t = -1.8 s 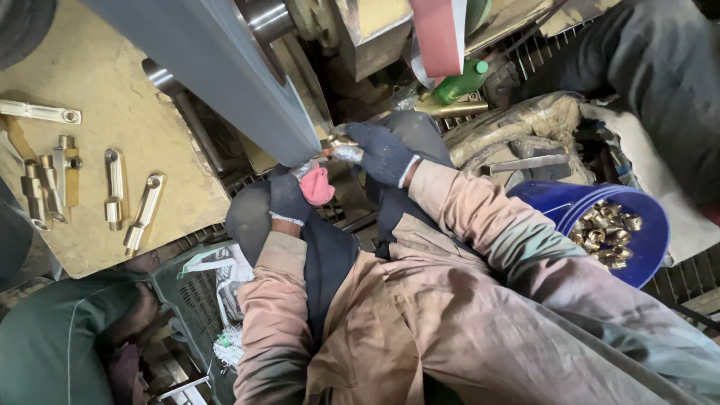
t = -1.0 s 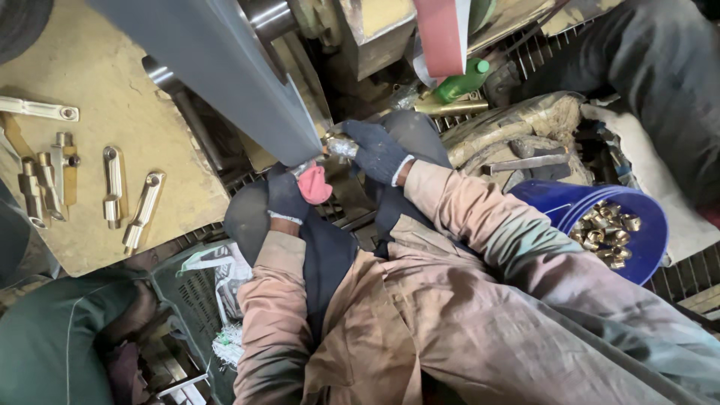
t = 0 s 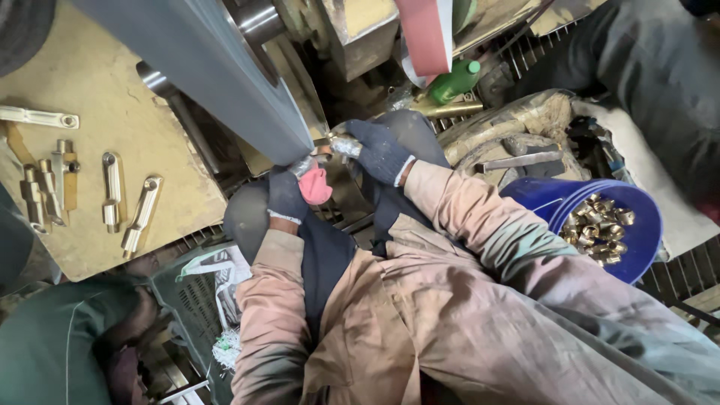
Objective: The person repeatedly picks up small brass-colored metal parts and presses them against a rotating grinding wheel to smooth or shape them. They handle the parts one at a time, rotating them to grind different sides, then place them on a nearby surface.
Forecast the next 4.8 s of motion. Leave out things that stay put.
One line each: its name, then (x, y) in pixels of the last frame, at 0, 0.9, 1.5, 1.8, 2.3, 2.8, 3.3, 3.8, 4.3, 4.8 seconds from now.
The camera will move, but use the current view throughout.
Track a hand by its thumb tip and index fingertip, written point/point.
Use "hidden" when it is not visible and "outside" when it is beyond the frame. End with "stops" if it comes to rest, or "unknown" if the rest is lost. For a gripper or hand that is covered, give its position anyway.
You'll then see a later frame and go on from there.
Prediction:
brass lever handle: (323, 149) (363, 225) (315, 157) (312, 153) (321, 181) (317, 175) (317, 176) (325, 195) (328, 239) (204, 298)
left hand: (310, 163)/(313, 150) (335, 241)/(331, 219) (296, 187)/(299, 173) (292, 176)/(298, 172) (303, 192)/(307, 183) (304, 181)/(307, 171) (301, 172)/(305, 167) (315, 209)/(313, 187) (326, 256)/(311, 236) (191, 320)/(179, 310)
right hand: (337, 143)/(335, 137) (397, 232)/(377, 205) (334, 153)/(322, 140) (328, 145)/(319, 138) (344, 203)/(342, 187) (327, 201)/(319, 183) (328, 199)/(319, 188) (343, 219)/(335, 202) (342, 243)/(328, 224) (347, 218)/(334, 199)

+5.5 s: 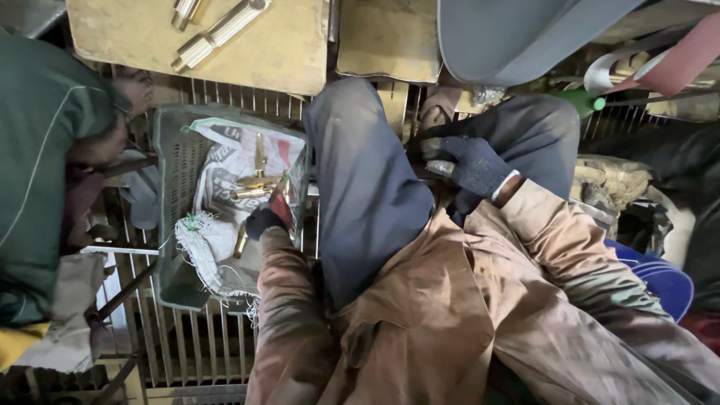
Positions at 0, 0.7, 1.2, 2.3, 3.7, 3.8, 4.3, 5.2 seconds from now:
brass lever handle: outside outside outside outside (275, 80) (332, 111) (475, 154) (449, 163)
left hand: (283, 186)/(271, 206) (274, 181)/(275, 177) (304, 178)/(299, 160) outside (261, 110)/(274, 100) (310, 151)/(320, 138) (424, 180)/(435, 164) (407, 162)/(409, 152)
right hand: (432, 166)/(426, 146) (433, 163)/(427, 143) (429, 163)/(428, 152) (445, 182)/(425, 167) (431, 164)/(425, 154) (434, 162)/(426, 145) (475, 165)/(459, 141) (471, 182)/(460, 152)

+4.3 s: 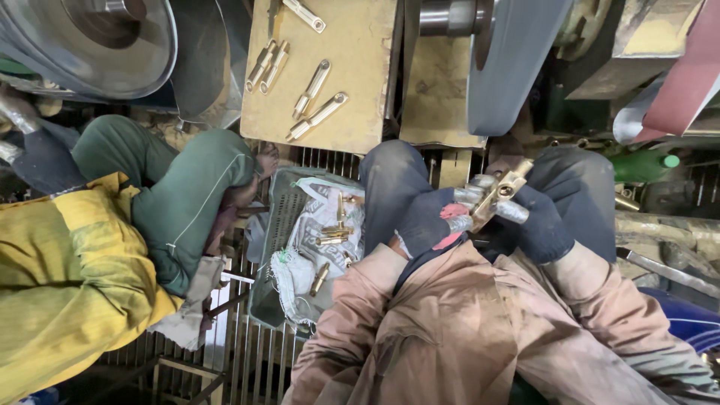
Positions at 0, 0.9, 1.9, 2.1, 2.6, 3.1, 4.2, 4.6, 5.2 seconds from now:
brass lever handle: (498, 196) (483, 206) (488, 146) (485, 149) (488, 143) (491, 148) (486, 145) (491, 166) (466, 146)
left hand: (452, 217)/(462, 204) (442, 205)/(446, 198) (448, 159)/(455, 155) (448, 155)/(454, 150) (452, 151)/(457, 147) (446, 158)/(451, 153) (464, 153)/(471, 150) (450, 173)/(457, 170) (428, 146)/(439, 142)
right hand: (497, 204)/(485, 186) (501, 223)/(490, 197) (518, 149)/(509, 138) (514, 144)/(507, 136) (514, 133)/(507, 133) (517, 151)/(511, 139) (503, 146)/(515, 143) (515, 173)/(520, 160) (491, 152)/(493, 144)

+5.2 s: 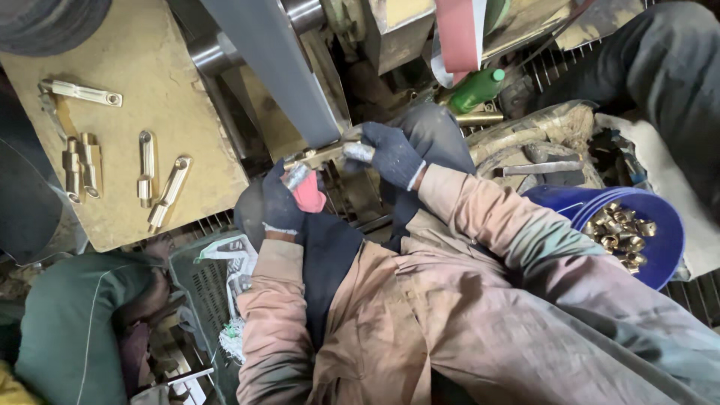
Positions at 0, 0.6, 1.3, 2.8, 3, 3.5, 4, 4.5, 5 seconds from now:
brass lever handle: (323, 155) (322, 155) (329, 162) (365, 189) (349, 166) (337, 144) (339, 144) (340, 150) (324, 177)
left hand: (297, 165)/(305, 155) (306, 162)/(304, 150) (322, 178)/(316, 166) (336, 208)/(335, 206) (321, 189)/(320, 187) (312, 165)/(316, 161) (327, 159)/(327, 154) (338, 166)/(338, 159) (304, 199)/(299, 186)
right hand: (348, 149)/(348, 139) (344, 130)/(337, 135) (347, 134)/(339, 137) (395, 196)/(376, 174) (376, 169)/(360, 149) (351, 143)/(342, 131) (346, 150)/(345, 132) (344, 159)/(354, 140) (354, 174)/(338, 161)

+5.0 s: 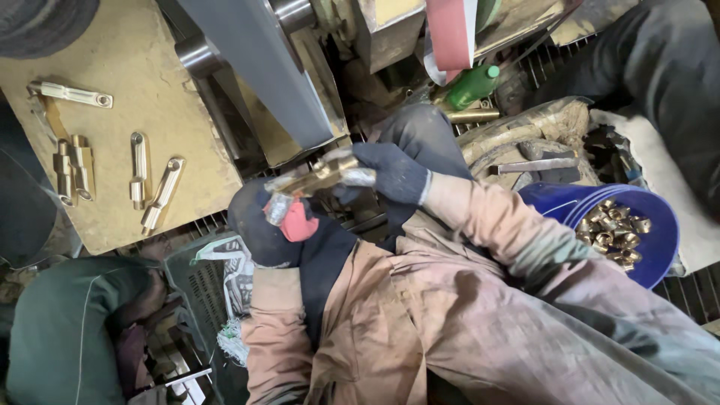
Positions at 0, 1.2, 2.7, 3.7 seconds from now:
brass lever handle: (317, 178) (314, 155) (336, 176) (328, 143)
left hand: (297, 200)/(292, 187) (309, 169)/(297, 155) (305, 201)/(302, 184) (315, 171)/(312, 162)
right hand: (347, 174)/(331, 161) (321, 147)/(308, 146) (361, 179)/(347, 157) (345, 135)/(341, 130)

